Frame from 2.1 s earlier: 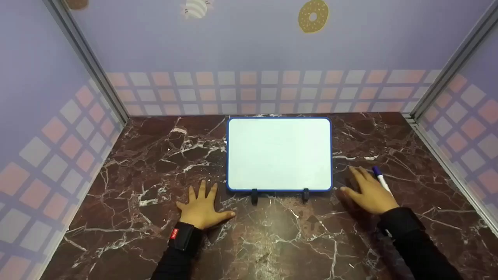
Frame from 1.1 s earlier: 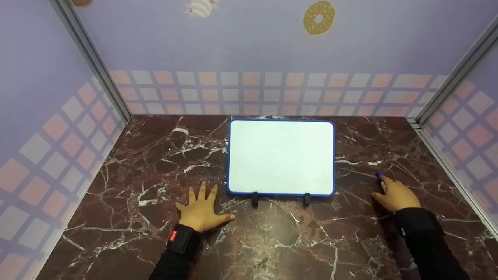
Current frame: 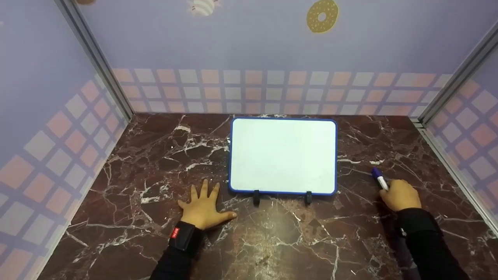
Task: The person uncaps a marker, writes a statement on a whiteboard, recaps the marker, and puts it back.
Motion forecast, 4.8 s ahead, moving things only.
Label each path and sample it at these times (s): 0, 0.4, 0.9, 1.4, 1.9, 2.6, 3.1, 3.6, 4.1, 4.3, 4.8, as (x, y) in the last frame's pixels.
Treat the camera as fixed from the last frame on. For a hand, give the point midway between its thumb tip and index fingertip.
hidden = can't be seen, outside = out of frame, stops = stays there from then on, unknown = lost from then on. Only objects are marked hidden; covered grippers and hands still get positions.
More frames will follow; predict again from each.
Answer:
white marker with blue end: (384, 185) (369, 173) (333, 164) (305, 169) (292, 177) (286, 183) (281, 188) (279, 191) stops
blue marker cap: (376, 173) (359, 157) (320, 150) (290, 157) (275, 170) (268, 179) (266, 186) (266, 191) stops
right hand: (382, 191) (366, 171) (332, 164) (304, 168) (290, 175) (284, 180) (278, 186) stops

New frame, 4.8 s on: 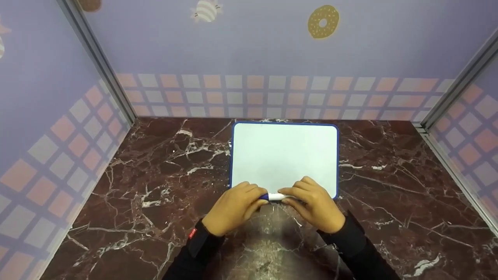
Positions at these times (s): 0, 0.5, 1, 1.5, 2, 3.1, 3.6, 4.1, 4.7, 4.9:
white marker with blue end: (279, 197) (371, 158) (318, 173) (310, 178) (305, 180) (288, 197) (287, 188) (292, 186) (301, 191) (310, 186)
blue marker cap: (264, 197) (154, 161) (194, 191) (194, 193) hidden (192, 196) stops
left hand: (265, 196) (165, 156) (193, 187) (191, 190) (203, 176) (279, 193) (273, 187) (279, 186) (284, 190) (268, 173)
right hand: (278, 194) (364, 156) (318, 173) (309, 176) (305, 179) (285, 194) (300, 175) (291, 183) (288, 190) (295, 184)

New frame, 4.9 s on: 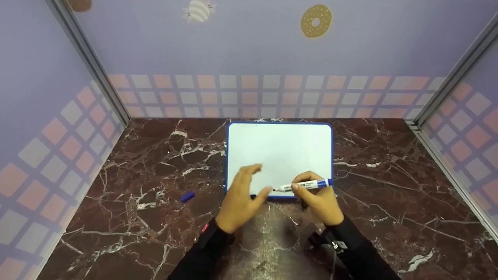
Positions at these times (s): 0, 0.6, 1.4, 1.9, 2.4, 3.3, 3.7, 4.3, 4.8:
white marker with blue end: (304, 185) (314, 178) (302, 164) (273, 148) (260, 145) (256, 148) (256, 157) stops
left hand: (263, 173) (224, 159) stops
right hand: (290, 183) (300, 175) (286, 158) (258, 144) (247, 141) (242, 144) (243, 154) (246, 149) (244, 150)

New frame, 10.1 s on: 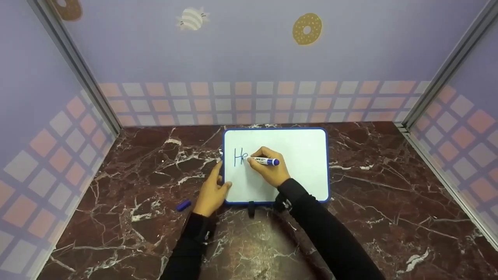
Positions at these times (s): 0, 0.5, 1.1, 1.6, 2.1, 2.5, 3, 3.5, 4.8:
white marker with blue end: (261, 160) (267, 161) (271, 160) (270, 154) (270, 152) (270, 155) (271, 160) (272, 162) (273, 152)
right hand: (248, 157) (252, 158) (256, 156) (256, 148) (255, 147) (256, 150) (256, 157) (258, 159) (259, 147)

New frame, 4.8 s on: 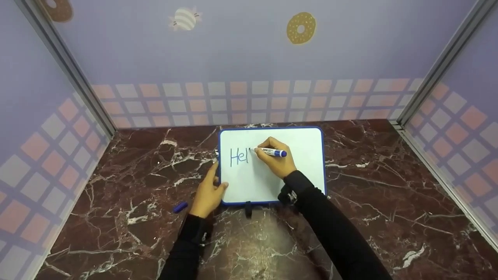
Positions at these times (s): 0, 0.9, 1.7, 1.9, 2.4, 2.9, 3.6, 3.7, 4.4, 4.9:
white marker with blue end: (269, 152) (270, 159) (276, 158) (277, 156) (275, 156) (273, 156) (273, 159) (274, 159) (278, 157) (277, 155)
right hand: (255, 147) (256, 156) (261, 154) (262, 152) (260, 151) (259, 151) (259, 156) (260, 156) (263, 154) (262, 151)

